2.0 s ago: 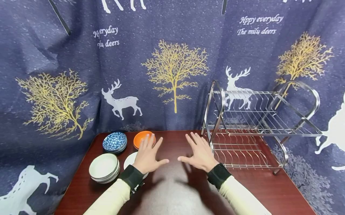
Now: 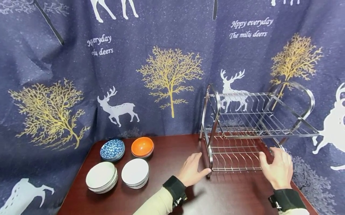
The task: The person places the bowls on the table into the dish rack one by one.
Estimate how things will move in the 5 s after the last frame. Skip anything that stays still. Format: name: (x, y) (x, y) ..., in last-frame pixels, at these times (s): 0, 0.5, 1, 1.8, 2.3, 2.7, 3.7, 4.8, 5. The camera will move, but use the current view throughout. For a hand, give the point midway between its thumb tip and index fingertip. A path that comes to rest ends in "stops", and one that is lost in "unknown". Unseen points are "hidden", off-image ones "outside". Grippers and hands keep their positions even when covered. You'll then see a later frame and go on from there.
two-tier metal dish rack: (249, 129) (249, 129) (249, 129) (249, 129) (247, 130) (242, 130) (230, 131) (216, 131) (213, 131)
left hand: (205, 161) (211, 164) (212, 164) (211, 164) (209, 165) (204, 167) (194, 170) (180, 172) (177, 171)
right hand: (268, 152) (288, 153) (289, 157) (286, 158) (284, 159) (279, 159) (267, 157) (253, 156) (250, 156)

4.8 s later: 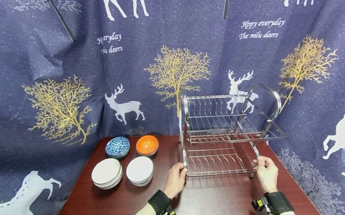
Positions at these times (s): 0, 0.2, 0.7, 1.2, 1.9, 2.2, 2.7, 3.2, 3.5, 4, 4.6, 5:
two-tier metal dish rack: (223, 133) (220, 132) (211, 131) (205, 130) stops
left hand: (185, 172) (182, 171) (174, 169) (168, 167) (168, 167) (168, 167) (165, 167) (157, 168) (147, 166) (132, 168) (128, 171) (127, 172)
right hand: (260, 159) (257, 159) (248, 158) (242, 158) (241, 156) (240, 154) (221, 153) (197, 153) (186, 154) (172, 156) (166, 160) (166, 161)

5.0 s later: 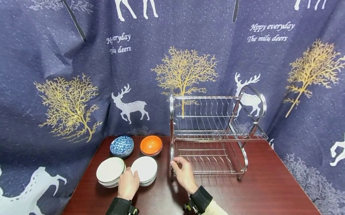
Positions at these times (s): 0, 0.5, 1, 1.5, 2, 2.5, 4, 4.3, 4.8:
white bowl: (144, 169) (144, 169) (145, 168) (145, 169) (142, 169) (149, 173) (166, 174) (170, 174) (184, 169)
left hand: (131, 172) (130, 171) (131, 165) (131, 164) (129, 162) (136, 165) (154, 165) (158, 165) (166, 161)
right hand: (171, 162) (171, 164) (171, 164) (171, 164) (171, 164) (171, 162) (178, 173) (182, 171) (195, 165)

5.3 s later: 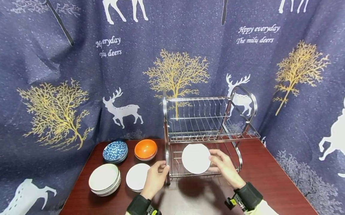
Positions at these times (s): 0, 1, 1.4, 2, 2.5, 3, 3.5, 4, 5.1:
white bowl: (196, 159) (204, 142) (205, 137) (206, 138) (208, 139) (208, 140) stops
right hand: (208, 155) (208, 139) (206, 137) (204, 139) (206, 139) (206, 141) (206, 140) (207, 142) (192, 144)

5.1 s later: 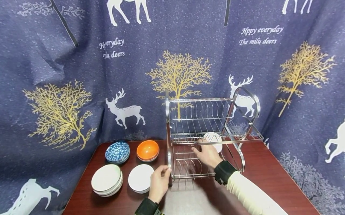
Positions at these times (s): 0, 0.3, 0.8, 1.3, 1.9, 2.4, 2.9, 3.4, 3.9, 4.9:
white bowl: (141, 179) (141, 179) (141, 179) (141, 179) (141, 179) (141, 179) (143, 178) (143, 178) (143, 178) (148, 181)
left hand: (169, 170) (169, 170) (167, 171) (158, 170) (139, 172) (134, 174) (128, 180) (130, 185) (130, 183) (134, 183)
right hand: (194, 146) (185, 152) (176, 157) (172, 158) (169, 163) (168, 165) (168, 168) stops

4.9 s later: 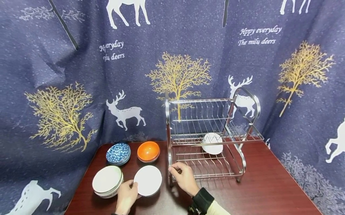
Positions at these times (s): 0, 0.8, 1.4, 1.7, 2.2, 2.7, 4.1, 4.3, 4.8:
white bowl: (148, 181) (157, 179) (164, 177) (163, 178) (162, 176) (168, 174) (191, 145) (191, 144) (190, 139)
left hand: (135, 184) (143, 178) (149, 175) (150, 175) (151, 174) (155, 170) (170, 169) stops
right hand: (169, 170) (173, 168) (175, 170) (176, 171) (177, 171) (182, 168) (198, 144) (195, 142) (190, 140)

